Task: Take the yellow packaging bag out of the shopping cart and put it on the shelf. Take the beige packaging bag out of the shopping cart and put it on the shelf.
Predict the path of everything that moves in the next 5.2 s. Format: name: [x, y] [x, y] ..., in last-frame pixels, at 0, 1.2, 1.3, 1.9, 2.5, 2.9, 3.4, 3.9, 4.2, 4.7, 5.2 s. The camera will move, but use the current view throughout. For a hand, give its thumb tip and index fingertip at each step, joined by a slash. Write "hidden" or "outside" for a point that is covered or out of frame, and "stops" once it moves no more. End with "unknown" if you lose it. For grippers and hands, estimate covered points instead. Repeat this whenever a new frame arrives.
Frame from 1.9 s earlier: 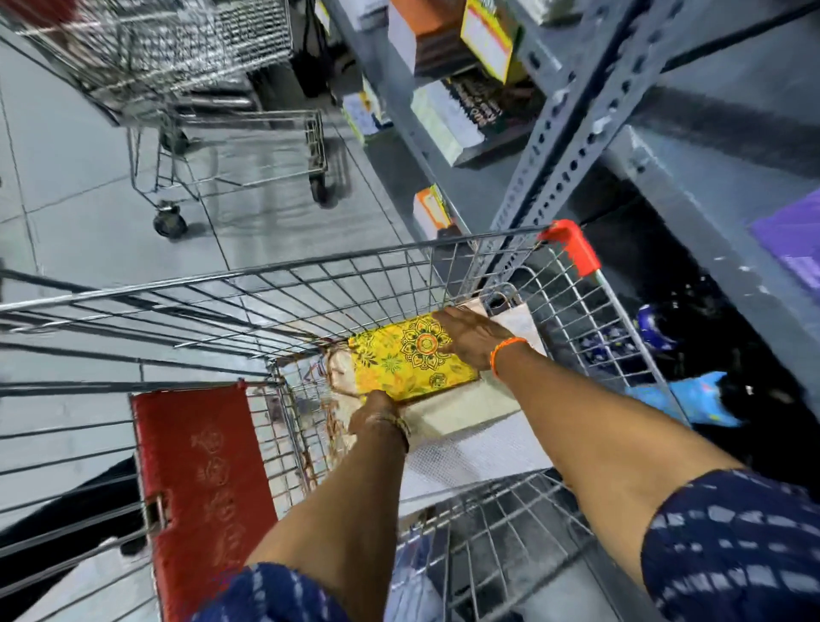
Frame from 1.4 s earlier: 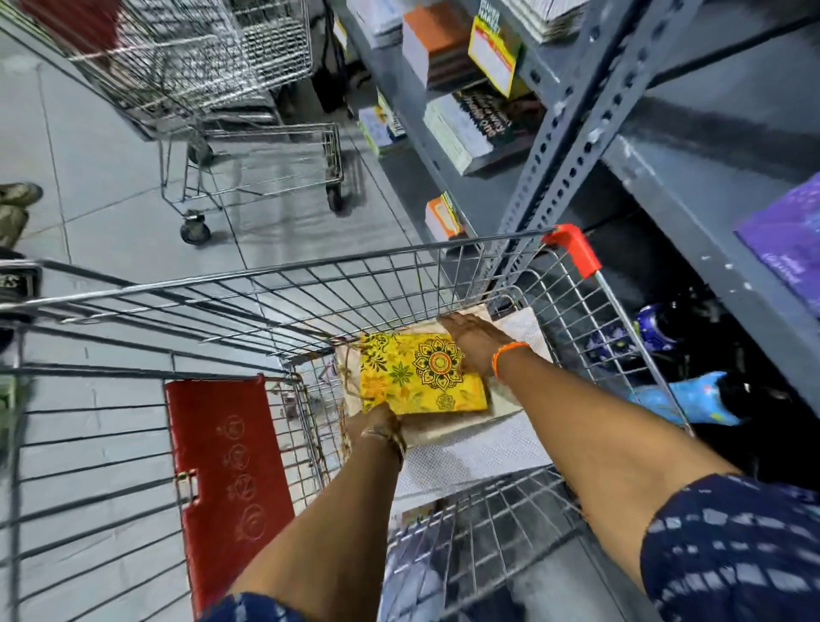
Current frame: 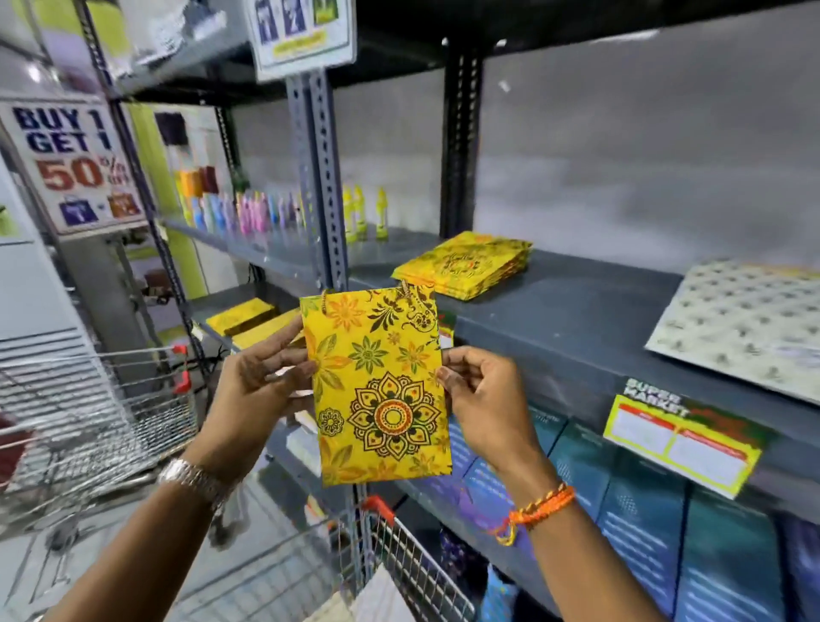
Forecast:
yellow floral paper bag: [378, 385] [458, 254] stops
beige patterned paper bag: [333, 610] [333, 610] [333, 610] [333, 610] outside outside outside [306, 432] [495, 326] [815, 283] outside
left hand: [315, 366]/[317, 325] [399, 209]/[395, 204] [368, 231]/[365, 224] outside outside outside outside [235, 445]/[248, 425] [389, 320]/[398, 299] [686, 225]/[681, 234] [709, 279]/[677, 272]
right hand: [436, 371]/[428, 368] [486, 227]/[504, 229] [454, 236]/[473, 215] [314, 552]/[307, 546] outside outside [302, 556]/[295, 548] [409, 395]/[407, 395] [595, 319]/[592, 308] outside outside

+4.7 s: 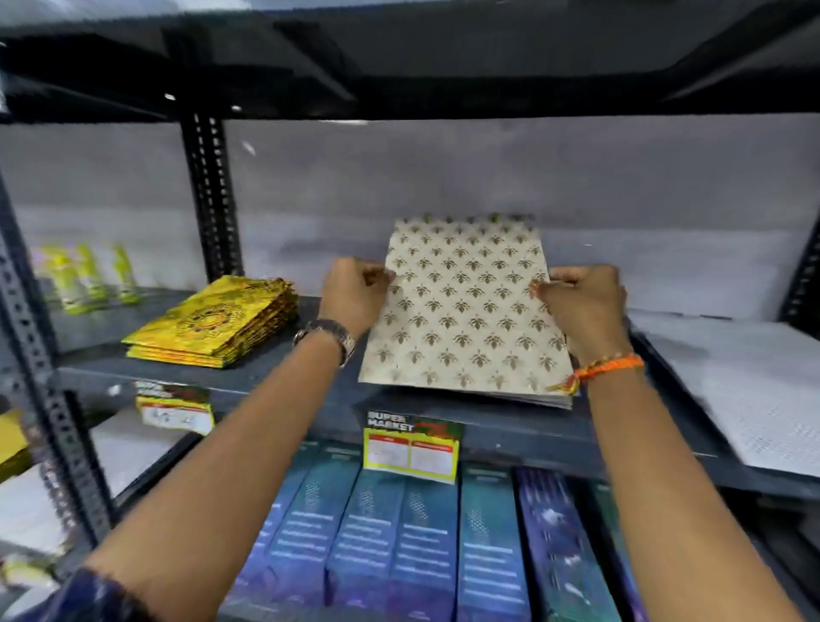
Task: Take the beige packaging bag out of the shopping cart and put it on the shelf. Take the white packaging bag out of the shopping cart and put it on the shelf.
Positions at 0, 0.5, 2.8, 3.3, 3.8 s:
beige patterned paper bag: [466, 308] [475, 325] hidden [449, 322] [449, 322]
white dotted paper bag: hidden hidden outside [39, 470] [420, 356]
left hand: [393, 272]/[394, 278] [422, 309]/[399, 308] unknown
right hand: [529, 285]/[537, 285] [530, 313]/[550, 312] outside [246, 443]/[257, 437] [556, 383]/[558, 351]

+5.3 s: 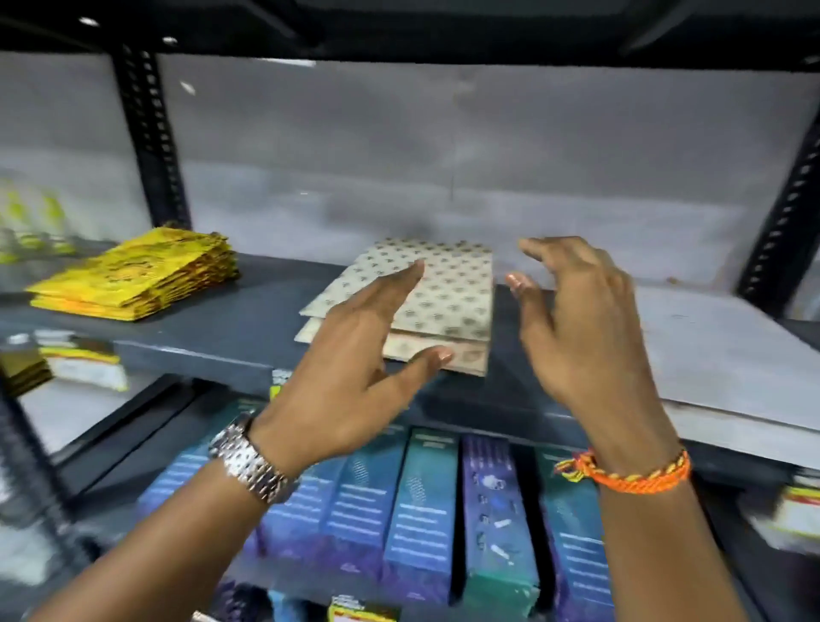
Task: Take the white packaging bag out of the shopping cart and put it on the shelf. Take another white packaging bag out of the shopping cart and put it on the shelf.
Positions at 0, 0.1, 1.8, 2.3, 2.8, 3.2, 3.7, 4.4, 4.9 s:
white dotted paper bag: hidden hidden outside outside [19, 457] [449, 368] [748, 338] [771, 356] [802, 368]
left hand: [453, 348]/[428, 260] [355, 374]/[336, 287] outside outside outside [333, 434]/[297, 347] [733, 480]/[667, 325] [686, 403]/[673, 374] [709, 405]/[691, 406]
right hand: [520, 281]/[519, 245] [416, 299]/[412, 263] outside [106, 609]/outside [234, 439]/[240, 431] [623, 370]/[618, 349] outside outside outside

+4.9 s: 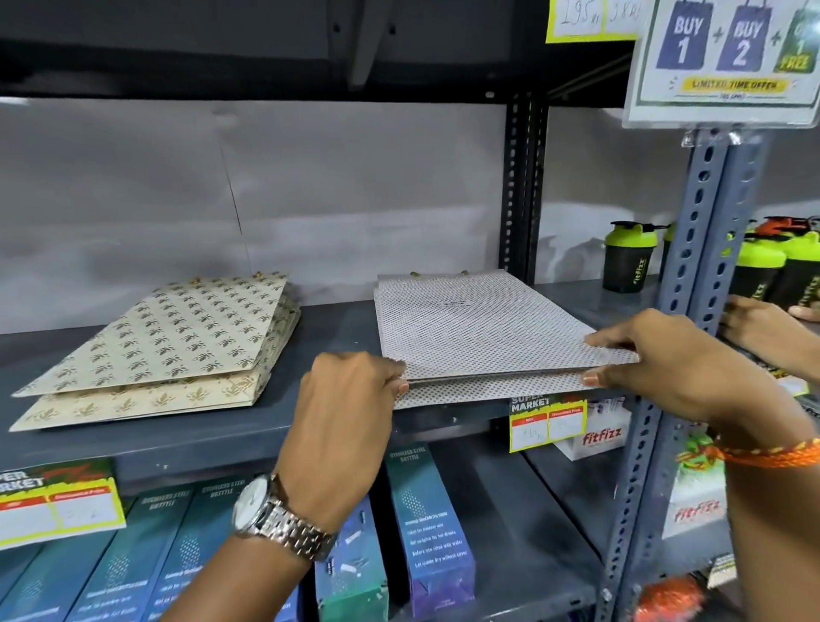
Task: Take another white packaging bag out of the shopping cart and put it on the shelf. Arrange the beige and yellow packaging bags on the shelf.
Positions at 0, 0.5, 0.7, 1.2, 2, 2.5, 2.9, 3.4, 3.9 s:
beige patterned paper bag: [177, 333] [177, 333] [177, 333] [177, 333] [177, 333] [162, 328] [171, 341] [121, 342] [121, 342]
white dotted paper bag: [484, 324] [483, 329] [479, 322] [474, 322] [474, 320] [457, 320] stops
left hand: [403, 375]/[399, 380] [430, 394]/[427, 350] [431, 379]/[429, 337] [432, 375]/[429, 337] [390, 396]/[373, 331] [22, 457]/[50, 371] [37, 430]/[49, 389] outside outside
right hand: [583, 377]/[584, 337] [584, 389]/[579, 338] [583, 376]/[573, 330] [583, 371]/[569, 325] [565, 377]/[563, 320] [197, 411]/[222, 342] [233, 409]/[242, 375] outside/[40, 339] outside

